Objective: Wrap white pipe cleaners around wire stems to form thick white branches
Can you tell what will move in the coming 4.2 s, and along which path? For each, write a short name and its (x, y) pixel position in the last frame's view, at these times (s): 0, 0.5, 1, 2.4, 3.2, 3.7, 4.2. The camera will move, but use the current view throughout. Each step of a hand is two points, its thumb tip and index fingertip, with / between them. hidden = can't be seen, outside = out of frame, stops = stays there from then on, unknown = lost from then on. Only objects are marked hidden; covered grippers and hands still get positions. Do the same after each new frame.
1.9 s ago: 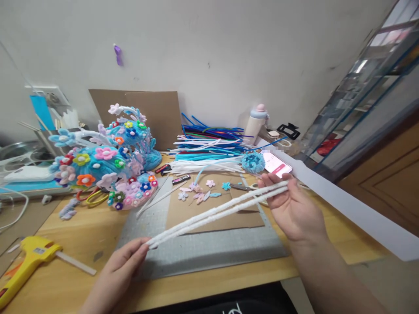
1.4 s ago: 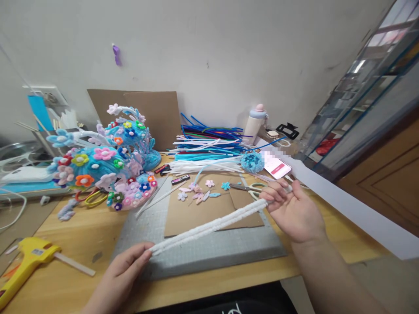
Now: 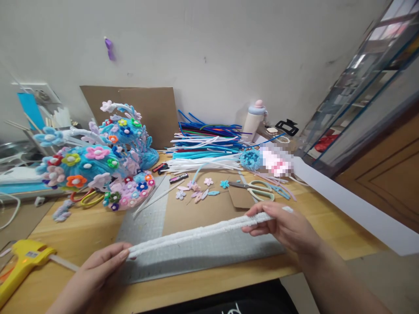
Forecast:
bundle of white pipe cleaners: (209, 231) (213, 233) (220, 256) (224, 251) (198, 244) (178, 239) (164, 253)
left hand: (133, 253)/(134, 256) (139, 250)/(139, 255) (168, 248)/(169, 255) (190, 210)/(201, 219) (183, 202)/(190, 199) (166, 179)/(176, 175) (191, 192)/(193, 203)
right hand: (260, 207)/(250, 214) (275, 200)/(268, 209) (271, 255)/(281, 269) (201, 226)/(207, 241) unknown

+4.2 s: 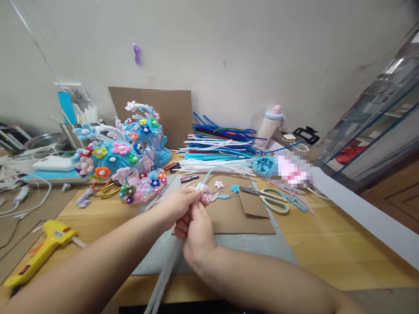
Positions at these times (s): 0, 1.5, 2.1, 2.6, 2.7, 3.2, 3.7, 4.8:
bundle of white pipe cleaners: (175, 249) (195, 215) (202, 227) (203, 228) (203, 229) (204, 229) (201, 222) (202, 224)
left hand: (204, 192)/(205, 203) (199, 217)/(199, 233) (203, 231)/(206, 245) (204, 230)/(205, 247) (204, 231)/(204, 249) (204, 230)/(196, 246) (201, 226)/(195, 241) (203, 226)/(204, 244)
right hand: (192, 193)/(185, 200) (210, 193)/(204, 198) (215, 217)/(207, 224) (216, 219)/(209, 226) (215, 220)/(209, 226) (215, 217)/(209, 224) (216, 227)/(210, 232) (206, 225)/(216, 238)

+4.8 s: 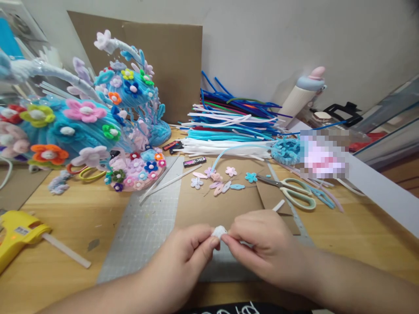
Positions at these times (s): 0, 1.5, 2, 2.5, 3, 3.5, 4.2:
bundle of white pipe cleaners: (219, 233) (227, 252) (216, 229) (215, 225) (233, 272) (220, 235) (218, 231)
left hand: (222, 237)/(221, 260) (226, 256)/(214, 279) (220, 231)/(215, 253) (218, 228)/(215, 245) (235, 276)/(228, 304) (222, 238)/(219, 259) (220, 234)/(217, 255)
right hand: (228, 238)/(242, 255) (229, 234)/(222, 244) (231, 235)/(225, 238) (230, 234)/(224, 237) (235, 261)/(235, 270) (239, 246)/(236, 257) (251, 245)/(240, 252)

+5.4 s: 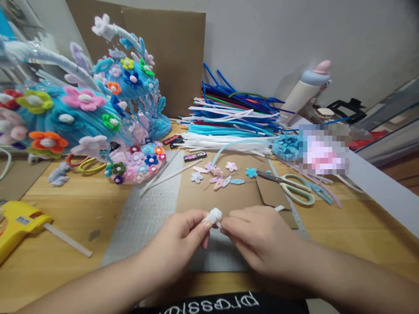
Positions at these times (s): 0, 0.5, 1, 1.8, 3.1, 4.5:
bundle of white pipe cleaners: (213, 217) (213, 225) (219, 231) (215, 220) (222, 245) (227, 249)
left hand: (215, 222)/(206, 245) (217, 232)/(210, 252) (221, 236)/(209, 258) (218, 225)/(216, 241) (226, 250)/(219, 270) (224, 255)/(207, 281)
right hand: (231, 233)/(228, 240) (239, 242)/(232, 246) (240, 243)/(233, 242) (231, 232)/(232, 240) (242, 249)/(232, 257) (223, 234)/(224, 243)

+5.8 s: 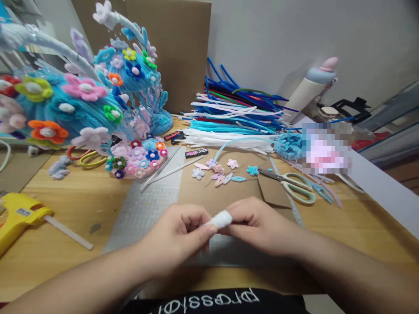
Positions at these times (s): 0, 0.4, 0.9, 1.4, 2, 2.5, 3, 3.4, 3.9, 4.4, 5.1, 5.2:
bundle of white pipe cleaners: (219, 221) (209, 209) (225, 238) (225, 243) (232, 253) (213, 211) (212, 217) (206, 233) (214, 222) (196, 233) (189, 252) (190, 253)
left hand: (221, 228)/(211, 244) (218, 212)/(206, 222) (223, 242)/(215, 249) (224, 250)/(212, 254) (224, 255)/(215, 270) (219, 218)/(210, 224) (218, 223)/(209, 226) (220, 231)/(214, 238) (222, 231)/(212, 238) (216, 212)/(207, 220) (221, 221)/(212, 235) (223, 224)/(213, 236)
right hand: (221, 229)/(222, 242) (235, 232)/(225, 233) (230, 205)/(230, 214) (224, 218)/(227, 230) (222, 235)/(225, 242) (220, 218)/(222, 229) (223, 237)/(219, 235) (215, 229)/(221, 231) (211, 224)/(216, 217) (211, 222)/(210, 214) (222, 221)/(213, 220) (225, 220)/(217, 223)

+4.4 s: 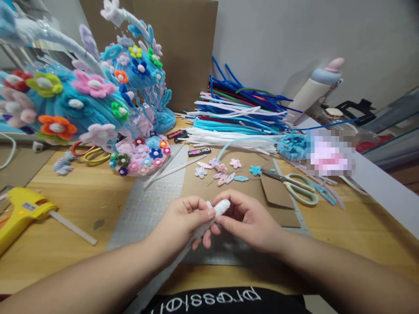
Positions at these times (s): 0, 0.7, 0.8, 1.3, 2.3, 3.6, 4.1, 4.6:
bundle of white pipe cleaners: (200, 230) (193, 249) (195, 250) (219, 223) (240, 217) (206, 225) (210, 222) (212, 215)
left hand: (221, 210)/(211, 218) (225, 218)/(217, 233) (227, 222)/(217, 234) (229, 229)/(217, 230) (240, 226)/(232, 230) (229, 203)/(213, 209) stops
right hand: (215, 220)/(214, 212) (226, 219)/(217, 218) (230, 218)/(222, 221) (227, 220)/(229, 226) (234, 231)/(227, 223) unknown

